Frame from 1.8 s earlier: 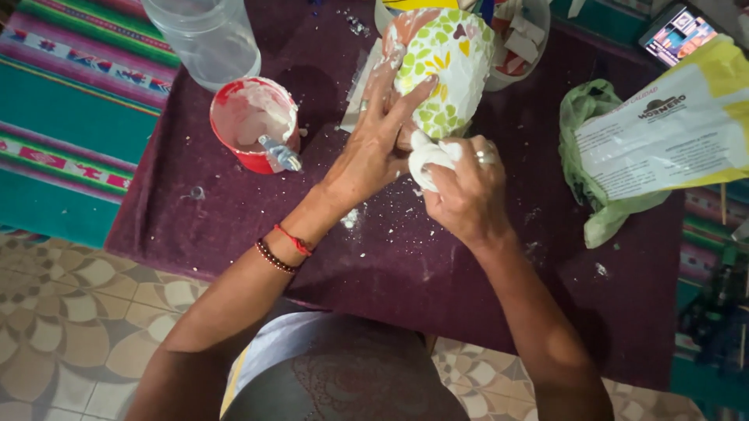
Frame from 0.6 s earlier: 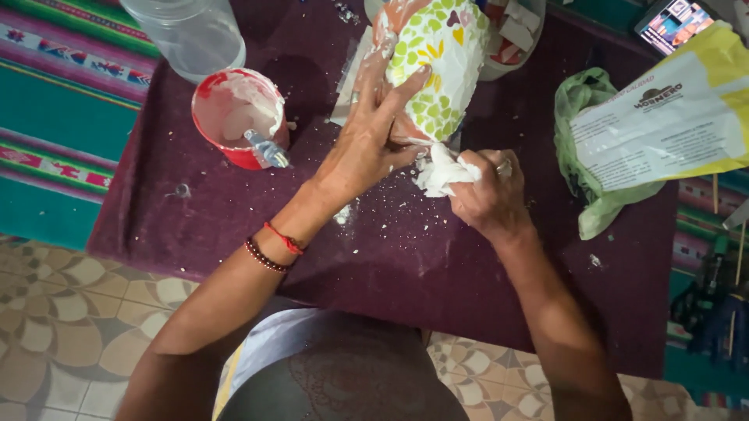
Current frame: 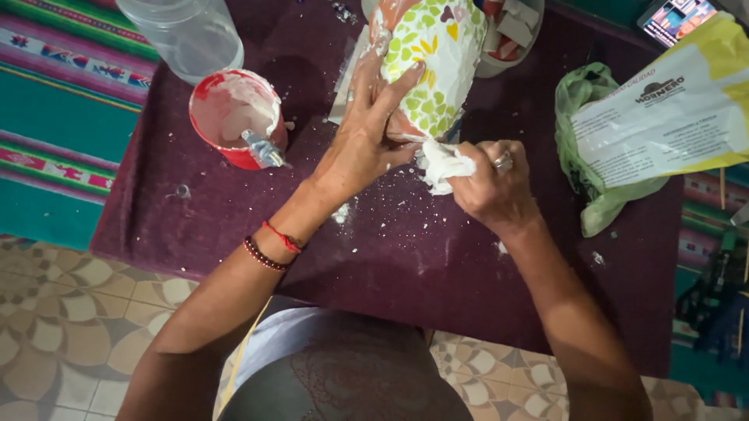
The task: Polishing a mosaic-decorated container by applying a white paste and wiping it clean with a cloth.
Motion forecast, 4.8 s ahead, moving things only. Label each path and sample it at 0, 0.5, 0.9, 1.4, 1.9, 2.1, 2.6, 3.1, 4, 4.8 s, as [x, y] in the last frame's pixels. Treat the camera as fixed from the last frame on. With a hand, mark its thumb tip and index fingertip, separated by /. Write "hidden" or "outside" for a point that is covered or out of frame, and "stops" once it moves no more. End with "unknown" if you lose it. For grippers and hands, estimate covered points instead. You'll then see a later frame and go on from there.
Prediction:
white cloth: [442, 165] [437, 167] [410, 159] [427, 161] [458, 168] [450, 171] [437, 166] [430, 164] [439, 171] [426, 166]
left hand: [418, 149]/[419, 72] [413, 149]/[417, 74] [389, 141]/[416, 72] [407, 153]/[418, 74] [415, 153]/[418, 73] [417, 154]/[419, 71] [417, 151]/[417, 72] [401, 152]/[417, 72] [411, 150]/[419, 74] [408, 153]/[419, 74]
right hand: [440, 158]/[460, 148] [429, 162]/[448, 155] [401, 159]/[424, 154] [417, 162]/[437, 158] [452, 163]/[475, 163] [445, 166]/[465, 167] [423, 163]/[446, 159] [424, 159]/[443, 160] [425, 161]/[452, 168] [419, 161]/[438, 170]

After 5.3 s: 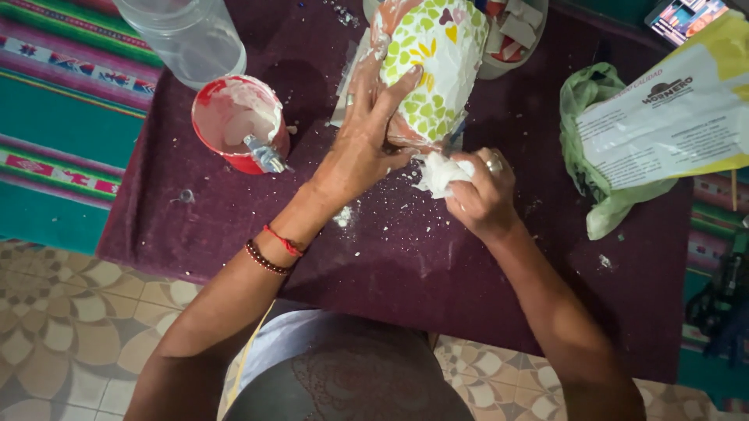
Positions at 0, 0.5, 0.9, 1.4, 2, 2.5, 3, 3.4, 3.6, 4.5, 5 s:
white cloth: [442, 174] [436, 168] [453, 171] [448, 167] [455, 162] [456, 161] [451, 162] [454, 166] [453, 162] [460, 155] [454, 166]
right hand: [448, 167]/[463, 188] [420, 157]/[444, 168] [459, 157]/[475, 182] [456, 158]/[469, 176] [445, 152]/[470, 171] [446, 145]/[473, 169] [436, 154]/[461, 171] [451, 156]/[475, 180] [455, 146]/[473, 175] [462, 137]/[481, 162] [450, 152]/[471, 168]

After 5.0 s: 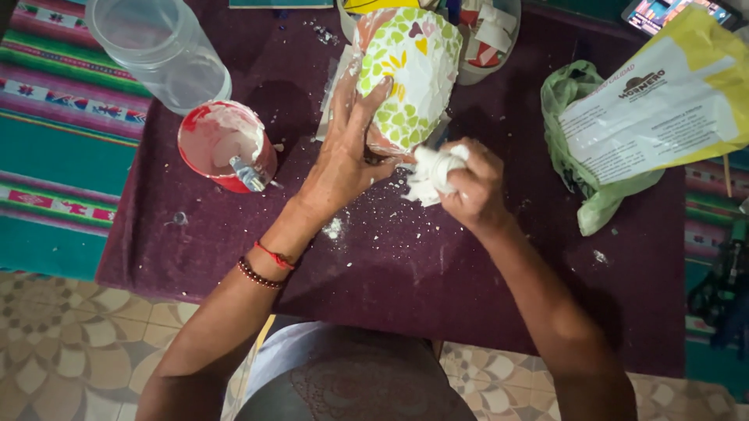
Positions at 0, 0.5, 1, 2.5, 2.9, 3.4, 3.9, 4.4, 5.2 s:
white cloth: [435, 172] [448, 177] [436, 210] [399, 138] [334, 148] [299, 93] [306, 100] [310, 103] [324, 104]
left hand: [396, 166]/[387, 84] [402, 181]/[384, 94] [418, 205]/[437, 166] [368, 149]/[393, 160] [343, 153]/[336, 134] [324, 107]/[324, 95] [330, 118]/[333, 118] [336, 130]/[333, 100] [344, 142]/[347, 127]
right hand: [431, 159]/[452, 172] [468, 179]/[443, 154] [422, 198]/[446, 192] [404, 177]/[428, 132] [386, 185]/[392, 182] [352, 162]/[393, 46] [354, 146]/[417, 57] stops

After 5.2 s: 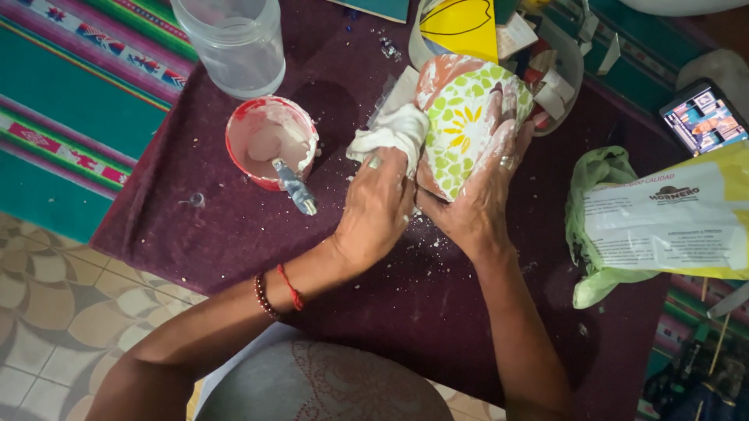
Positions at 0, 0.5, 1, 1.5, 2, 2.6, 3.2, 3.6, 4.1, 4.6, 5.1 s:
white cloth: [391, 137] [376, 138] [386, 141] [393, 136] [402, 151] [413, 140] [410, 133] [396, 148] [402, 154] [407, 151] [401, 154]
left hand: [398, 178]/[408, 167] [388, 158]/[394, 149] [401, 174]/[400, 167] [397, 159]/[406, 151] [404, 193]/[405, 193] [417, 173]/[421, 154] [404, 160]/[421, 147] [401, 184]/[406, 165] [408, 189]/[407, 189] [397, 172]/[417, 155] [396, 184]/[403, 175]
right hand: [405, 179]/[510, 130] [402, 181]/[511, 132] [400, 183]/[512, 132] [401, 187]/[514, 137] [409, 179]/[509, 122] [405, 187]/[520, 133] [403, 188]/[520, 134] [405, 183]/[515, 135] [407, 182]/[519, 135] [410, 189]/[506, 133] [405, 181]/[443, 131]

